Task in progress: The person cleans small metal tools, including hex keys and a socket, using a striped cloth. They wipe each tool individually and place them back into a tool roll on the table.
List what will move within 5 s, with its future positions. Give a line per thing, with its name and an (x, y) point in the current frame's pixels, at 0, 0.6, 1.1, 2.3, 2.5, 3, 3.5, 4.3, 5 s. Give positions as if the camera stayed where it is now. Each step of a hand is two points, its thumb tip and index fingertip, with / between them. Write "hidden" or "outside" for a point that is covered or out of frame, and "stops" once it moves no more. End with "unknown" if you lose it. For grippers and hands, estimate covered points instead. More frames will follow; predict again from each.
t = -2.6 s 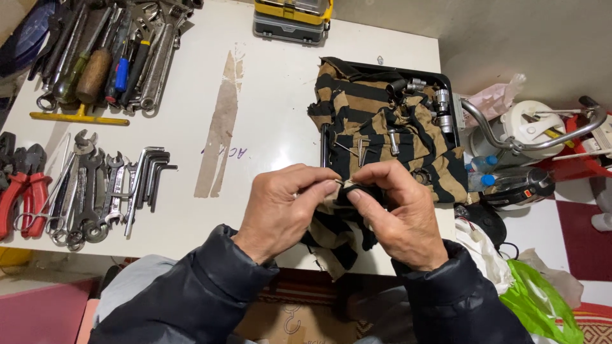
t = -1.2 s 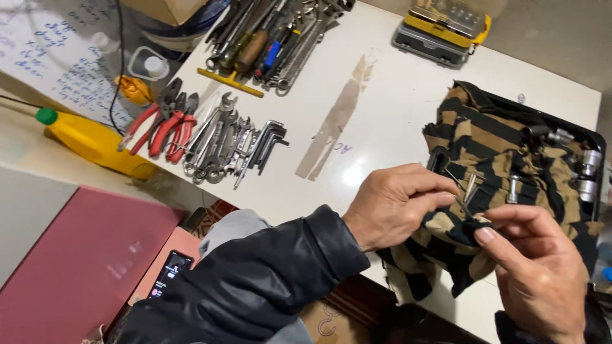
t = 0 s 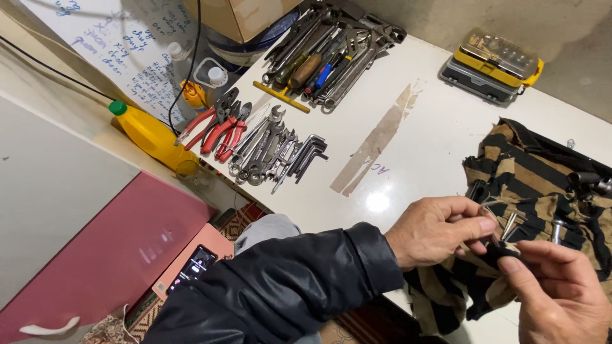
black and tan striped cloth: (521, 215) (533, 234) (532, 232) (551, 247) (547, 242) (538, 241) (537, 239) (535, 241) (540, 242)
left hand: (493, 223)/(495, 230) (311, 142)/(315, 145) (305, 146)/(308, 147) (507, 235)/(492, 230) (511, 241)/(495, 239) (488, 237)/(471, 228) (493, 241)/(482, 236) (497, 218)/(491, 216) (474, 203)/(476, 200)
right hand: (505, 255)/(526, 244) (498, 270)/(511, 255) (493, 269)/(505, 256) (427, 301)/(419, 294) (420, 299)/(415, 299) (403, 302)/(405, 312) (404, 301)/(405, 308) (394, 296)/(394, 298) (404, 296)/(402, 302)

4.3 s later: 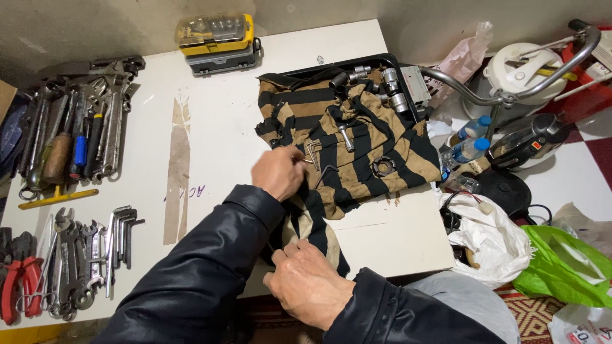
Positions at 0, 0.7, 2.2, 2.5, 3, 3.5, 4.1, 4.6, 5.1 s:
black and tan striped cloth: (338, 155) (339, 155) (275, 167) (263, 168) (269, 169) (268, 172) (276, 171) stops
thin silver hex key: (306, 161) hidden hidden (245, 217) (248, 218) (257, 225) (256, 233) (243, 229) (245, 225)
left hand: (303, 160)/(303, 160) (290, 158)/(290, 154) (227, 224)/(237, 223) (232, 225)/(240, 231) (228, 224)/(239, 231) (237, 227)/(249, 227) (239, 232)/(247, 232) (224, 230)/(231, 229) (226, 227)/(233, 231)
right hand: (280, 285)/(282, 286) (282, 281)/(285, 286) (285, 196)/(290, 187) (250, 228)/(242, 221) (267, 217)/(261, 209) (263, 228)/(256, 204) (275, 234)/(271, 226) (273, 228)/(273, 223) (262, 233)/(260, 224)

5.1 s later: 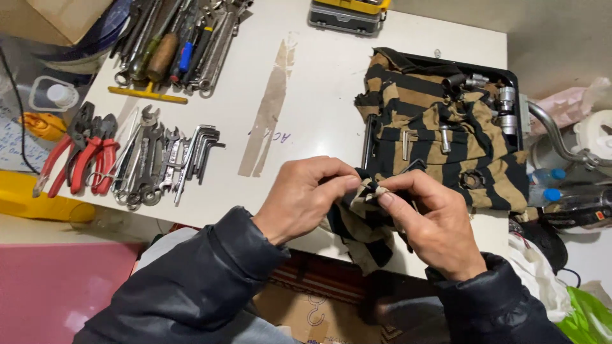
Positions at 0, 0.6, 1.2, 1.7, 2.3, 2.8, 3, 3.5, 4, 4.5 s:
black and tan striped cloth: (426, 148) (431, 150) (438, 152) (440, 149) (435, 144) (437, 146) (433, 144) (427, 145) (431, 146) (432, 145)
thin silver hex key: (368, 185) (372, 190) (364, 191) (365, 197) (369, 182) (370, 187) (354, 172) (359, 159) (382, 171) (387, 173)
left hand: (357, 181)/(359, 186) (363, 184)/(364, 185) (355, 184)/(359, 189) (361, 190)/(361, 201) (362, 173)/(364, 178) (362, 173)/(363, 179) (376, 185)/(376, 178) (363, 167)/(369, 169) (375, 196)/(384, 189) (377, 197)/(379, 191)
right hand: (381, 198)/(379, 189) (384, 201)/(383, 194) (383, 200)/(378, 191) (386, 201)/(381, 192) (392, 178)/(388, 170) (379, 190)/(376, 180) (386, 188)/(383, 179) (410, 173)/(407, 166) (386, 185)/(396, 174) (385, 183)/(403, 167)

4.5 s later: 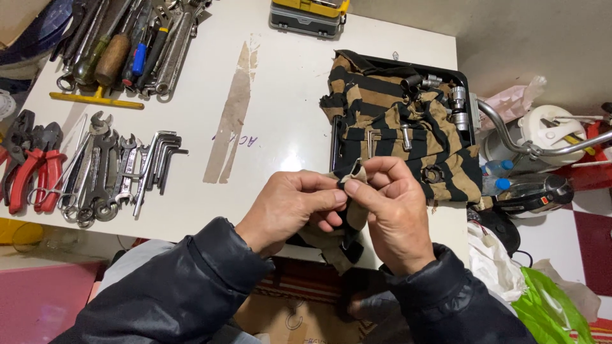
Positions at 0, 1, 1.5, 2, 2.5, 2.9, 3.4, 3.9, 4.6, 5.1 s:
thin silver hex key: (352, 172) (351, 176) (367, 164) (348, 153) (328, 142) (347, 169) (359, 177) (363, 174) stops
left hand: (343, 197)/(345, 190) (343, 195)/(348, 188) (336, 177)/(336, 172) (333, 173)/(332, 171) (325, 164)/(326, 162) (339, 185)/(343, 182) (348, 196)/(354, 189) (352, 198)/(356, 188) (351, 190)/(358, 188) (354, 187)/(359, 187)
right hand: (350, 182)/(367, 165) (352, 181)/(367, 163) (371, 168)/(378, 158) (353, 191)/(361, 160) (341, 193)/(343, 188) (357, 182)/(355, 170) (367, 170)/(366, 159) (368, 169)/(368, 162) (379, 170)/(376, 159) (374, 170)/(370, 162)

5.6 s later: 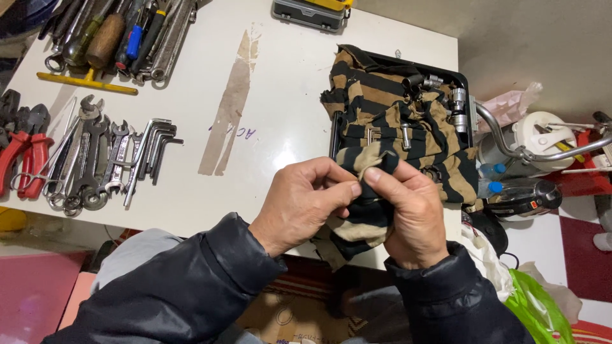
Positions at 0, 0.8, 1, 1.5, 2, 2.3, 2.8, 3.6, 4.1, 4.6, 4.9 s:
thin silver hex key: (361, 178) (358, 162) (362, 173) (356, 177) (355, 185) (352, 172) (351, 180) (357, 192) (348, 181) (350, 183) (349, 189)
left hand: (357, 189)/(356, 183) (344, 178)/(349, 177) (349, 184)/(353, 184) (344, 178)/(354, 175) (347, 187)/(355, 183) (341, 182)/(350, 176) (346, 186)/(351, 182) (344, 186)/(358, 183) (339, 181)/(347, 177) (346, 193)/(350, 187) (344, 194)/(348, 190)
right hand: (368, 171)/(366, 161) (390, 163)/(386, 154) (373, 168)/(373, 161) (372, 168)/(365, 163) (364, 182)/(362, 173) (380, 170)/(379, 162) (361, 182)/(361, 180) (369, 197)/(364, 199) (377, 176)/(357, 176) (372, 182)/(366, 175) (358, 187)/(354, 181)

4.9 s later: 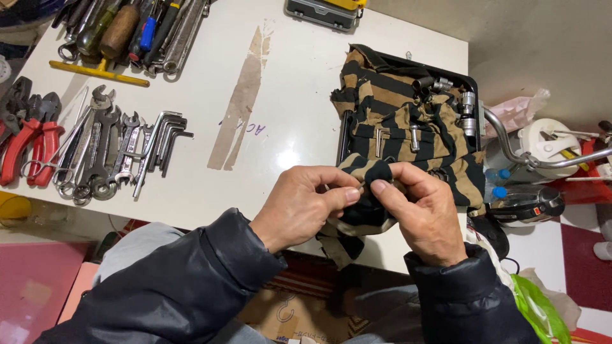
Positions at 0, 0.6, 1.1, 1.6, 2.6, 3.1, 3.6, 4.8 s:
thin silver hex key: (361, 187) (361, 178) (359, 182) (359, 183) (340, 198) (357, 172) (361, 178) (357, 186)
left hand: (357, 192)/(360, 188) (357, 185)/(360, 182) (352, 179)/(361, 178) (354, 188)/(360, 186) (351, 180)/(355, 177) (350, 171)/(354, 168) (355, 187)/(361, 181) (351, 188)/(351, 187)
right hand: (372, 186)/(367, 180) (374, 179)/(373, 162) (370, 182)/(367, 182) (372, 185)/(370, 184) (367, 179)/(363, 176) (389, 168)/(382, 169) (373, 176)/(369, 176) (369, 175)/(363, 192)

